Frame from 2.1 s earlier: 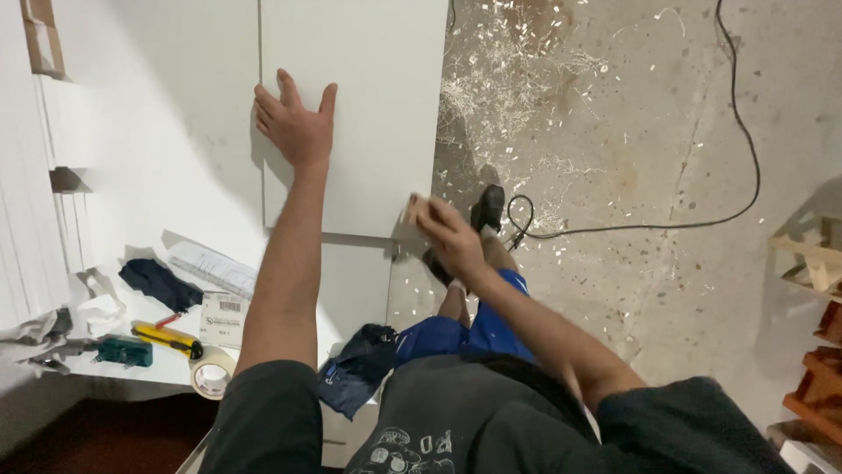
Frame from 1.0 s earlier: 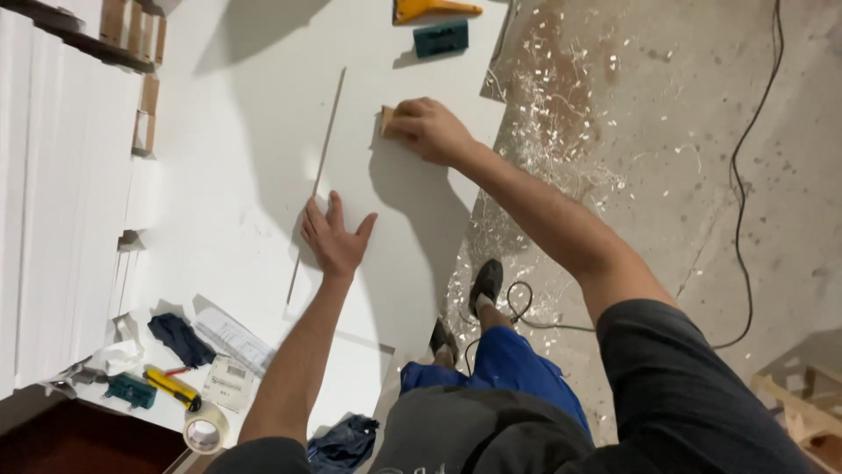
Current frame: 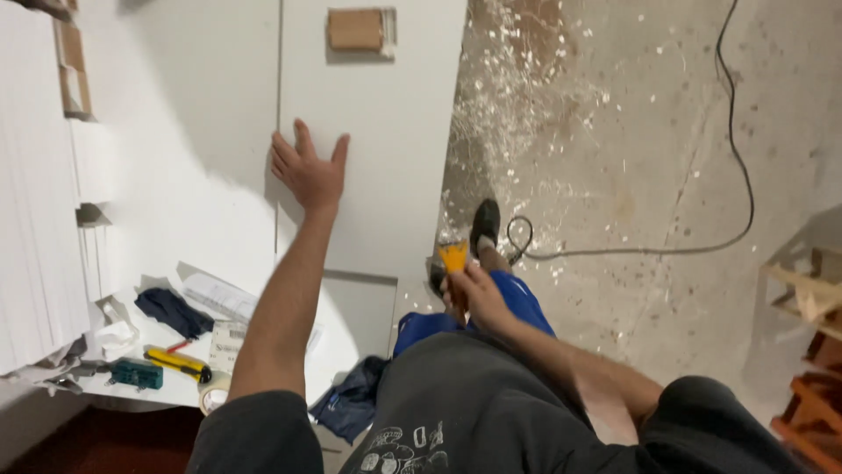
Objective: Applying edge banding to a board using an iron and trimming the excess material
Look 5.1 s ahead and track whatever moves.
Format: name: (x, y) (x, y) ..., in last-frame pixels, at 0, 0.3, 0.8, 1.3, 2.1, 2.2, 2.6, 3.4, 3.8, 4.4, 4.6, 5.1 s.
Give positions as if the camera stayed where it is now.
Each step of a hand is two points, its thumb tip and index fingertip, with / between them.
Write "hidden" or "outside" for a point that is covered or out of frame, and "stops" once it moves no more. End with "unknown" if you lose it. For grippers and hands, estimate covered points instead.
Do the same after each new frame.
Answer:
brown sanding block: (357, 29) (357, 29) (357, 29) (357, 29) (357, 29) (357, 29) (357, 29) (357, 29) (357, 29) (357, 29) (351, 26) (471, 85)
yellow-orange scraper: (455, 267) (428, 314) (420, 309) (423, 284) (455, 78) (457, 66) outside (417, 291) (346, 323) (365, 313) stops
left hand: (345, 137)/(298, 124) (344, 134)/(298, 123) (344, 133)/(298, 123) (345, 133)/(298, 123) (351, 139)/(302, 125) (351, 139)/(302, 125) (352, 137)/(303, 123) (395, 271)/(395, 270) (286, 331)/(255, 327) (352, 170)/(313, 156) (353, 166)/(315, 153) (356, 175)/(314, 158)
right hand: (453, 271)/(445, 271) (428, 317)/(421, 319) (419, 308)/(413, 309) (422, 277)/(416, 281) (455, 76)/(449, 82) (458, 61)/(451, 68) outside (421, 296)/(417, 271) (351, 325)/(346, 305) (360, 69)/(358, 25) (355, 37)/(349, 7) (484, 71)/(476, 55)

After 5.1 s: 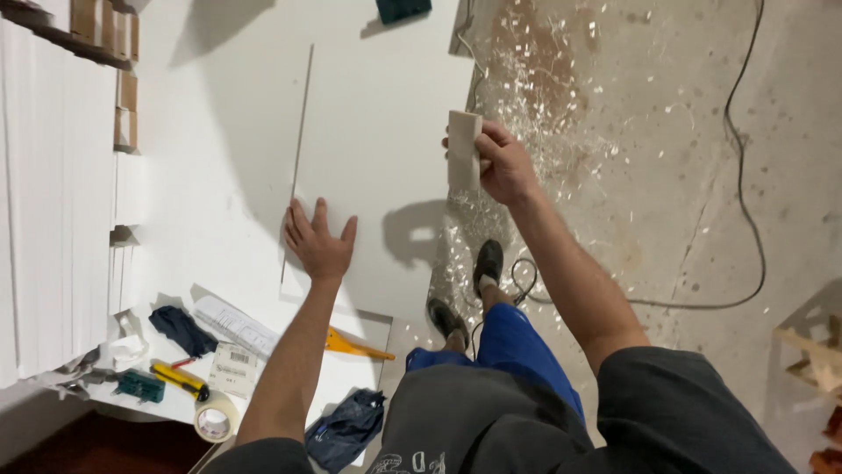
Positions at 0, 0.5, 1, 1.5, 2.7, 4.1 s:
brown sanding block: (463, 150) (441, 250) (421, 306) (421, 278) (460, 102) (404, 353)
right hand: (475, 139)/(469, 124) (436, 268)/(436, 254) (427, 307)/(422, 294) (422, 291)/(416, 281) (458, 114)/(456, 96) (399, 354)/(395, 347)

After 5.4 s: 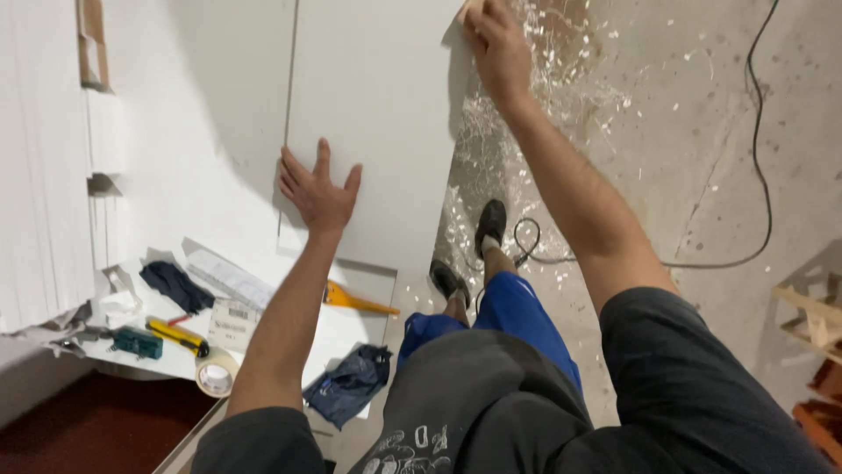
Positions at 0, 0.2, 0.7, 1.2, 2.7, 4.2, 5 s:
brown sanding block: (468, 16) (438, 162) (411, 255) (337, 315) (348, 318) (348, 318) (342, 312)
right hand: (471, 19)/(465, 12) (439, 171)/(435, 180) (413, 262)/(415, 271) (343, 320)/(340, 306) (477, 50)/(469, 60) (426, 266)/(428, 265) (353, 318)/(345, 301)

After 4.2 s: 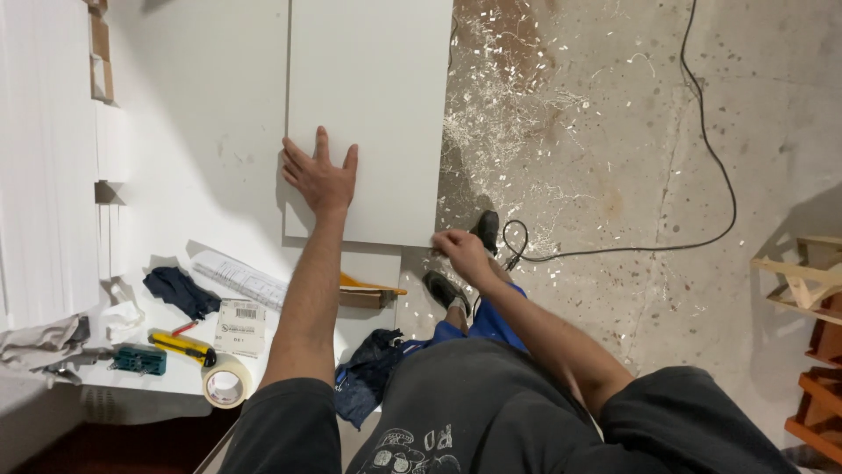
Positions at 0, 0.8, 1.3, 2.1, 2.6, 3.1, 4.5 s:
brown sanding block: (360, 298) (355, 292) (405, 209) (448, 202) (435, 197) (426, 228) outside
right hand: (431, 236)/(433, 238) (366, 298)/(357, 282) (405, 240)/(407, 198) (447, 217)/(452, 198) (431, 217)/(429, 206) (428, 238)/(423, 229) outside

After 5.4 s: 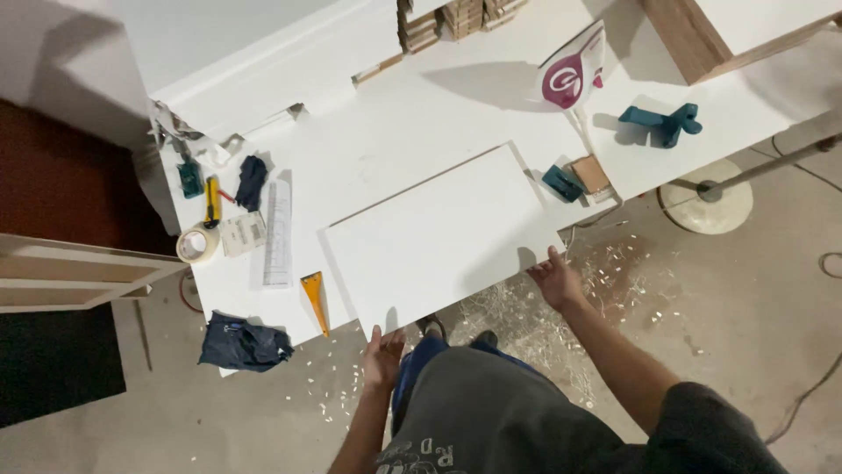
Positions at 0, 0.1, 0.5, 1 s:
white rectangular board: (443, 240) (443, 237) (399, 214) (289, 59)
left hand: (377, 329)/(393, 332) (378, 319)/(389, 322) (317, 304)/(323, 305) (189, 149)/(203, 149)
right hand: (555, 246)/(548, 259) (542, 242)/(537, 250) (494, 213)/(498, 202) (397, 43)/(395, 43)

